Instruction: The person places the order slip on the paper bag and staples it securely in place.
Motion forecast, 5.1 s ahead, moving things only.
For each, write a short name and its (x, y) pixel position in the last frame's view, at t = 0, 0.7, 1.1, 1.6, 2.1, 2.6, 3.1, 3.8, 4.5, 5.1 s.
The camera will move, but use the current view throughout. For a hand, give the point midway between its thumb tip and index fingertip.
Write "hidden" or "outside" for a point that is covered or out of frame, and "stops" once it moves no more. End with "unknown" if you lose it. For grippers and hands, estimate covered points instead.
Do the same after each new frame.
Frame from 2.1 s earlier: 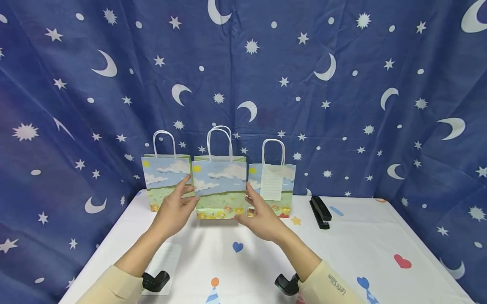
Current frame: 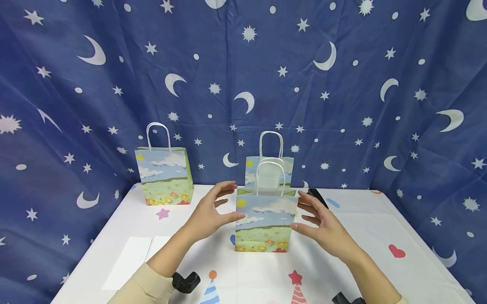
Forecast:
white order slip: (156, 250) (156, 250) (156, 250) (156, 250) (156, 250) (168, 265) (226, 236) (252, 214) (274, 215) (273, 215)
left hand: (240, 199) (240, 208) (242, 205) (198, 224) (169, 245) (168, 246) (211, 220) (247, 196) (257, 203) (253, 212)
right hand: (293, 207) (284, 210) (281, 208) (285, 209) (279, 205) (280, 206) (278, 204) (278, 203) (275, 207) (274, 206)

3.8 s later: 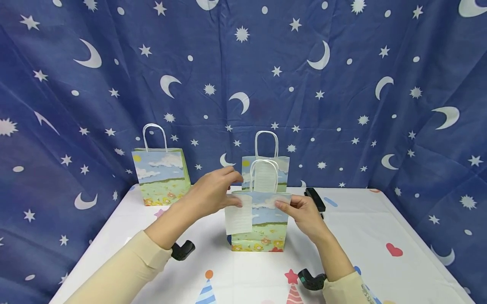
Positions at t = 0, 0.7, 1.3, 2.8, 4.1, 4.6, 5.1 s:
white order slip: (239, 213) (262, 214) (262, 214) (249, 207) stops
black stapler: (315, 201) (315, 201) (315, 201) (313, 203) (317, 176) (304, 174) (286, 178)
left hand: (242, 196) (252, 203) (248, 212) (249, 207) stops
right hand: (273, 203) (270, 206) (270, 206) (313, 199) (316, 178) (299, 179) (280, 184)

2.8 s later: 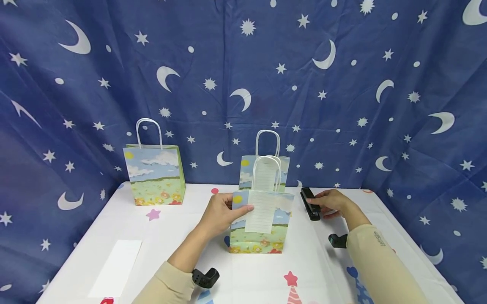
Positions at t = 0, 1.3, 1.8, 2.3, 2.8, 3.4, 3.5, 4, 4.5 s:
black stapler: (310, 203) (320, 178) (311, 176) (292, 180) (281, 183) (270, 185) (270, 185) stops
left hand: (251, 208) (251, 207) (252, 207) (252, 207) (253, 207) (252, 206) (252, 206) (251, 208) (257, 199)
right hand: (311, 200) (319, 179) (305, 181) (286, 186) (276, 187) (269, 184) (266, 189) (263, 192) (262, 194)

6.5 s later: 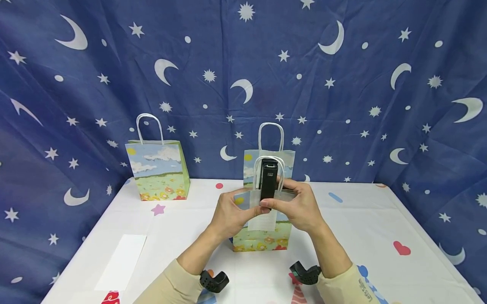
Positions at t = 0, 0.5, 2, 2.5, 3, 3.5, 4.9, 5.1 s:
black stapler: (268, 182) (268, 182) (269, 189) (271, 182) (282, 171) (338, 160) (323, 210) (323, 211)
left hand: (266, 200) (266, 200) (259, 200) (259, 200) (259, 199) (256, 199) stops
right hand: (263, 193) (263, 192) (275, 187) (287, 180) (313, 169) (349, 152) (326, 201) (326, 202)

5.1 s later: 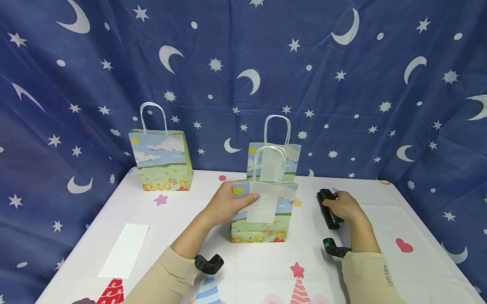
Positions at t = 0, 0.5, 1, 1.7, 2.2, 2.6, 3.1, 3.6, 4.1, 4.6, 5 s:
landscape-print paper bag: (262, 213) (262, 213) (262, 214) (261, 218) (254, 213) (246, 203) (226, 181) (212, 172) (213, 172) stops
white order slip: (263, 203) (262, 204) (265, 207) (264, 212) (257, 205) (248, 194) (227, 174) (213, 164) (213, 165) (214, 164) (218, 164)
black stapler: (330, 209) (329, 209) (339, 219) stops
left hand: (260, 192) (260, 192) (257, 194) (240, 205) (231, 205) (223, 197) (201, 177) (189, 169) (191, 172) (192, 170) (185, 178)
right hand: (330, 198) (327, 193) (312, 165) (286, 187) (273, 214) (264, 204) (252, 177) (238, 174) (234, 176) (235, 176) (232, 182)

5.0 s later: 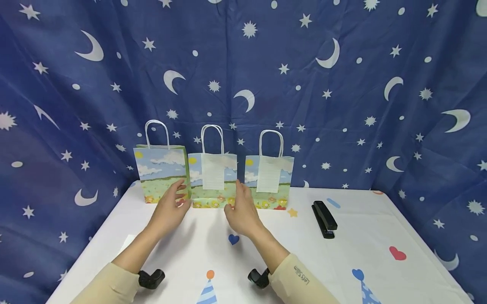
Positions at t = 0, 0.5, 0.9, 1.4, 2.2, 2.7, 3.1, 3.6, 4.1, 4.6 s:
landscape-print paper bag: (161, 174) (161, 174) (161, 174) (163, 174) (151, 176) (175, 189) (215, 202) (255, 212) (264, 222) (261, 223)
left hand: (186, 188) (152, 192) (144, 191) (145, 187) (127, 185) (150, 200) (191, 210) (229, 219) (237, 228) (233, 229)
right hand: (230, 191) (194, 197) (181, 201) (180, 198) (177, 195) (205, 205) (242, 215) (280, 224) (288, 235) (286, 237)

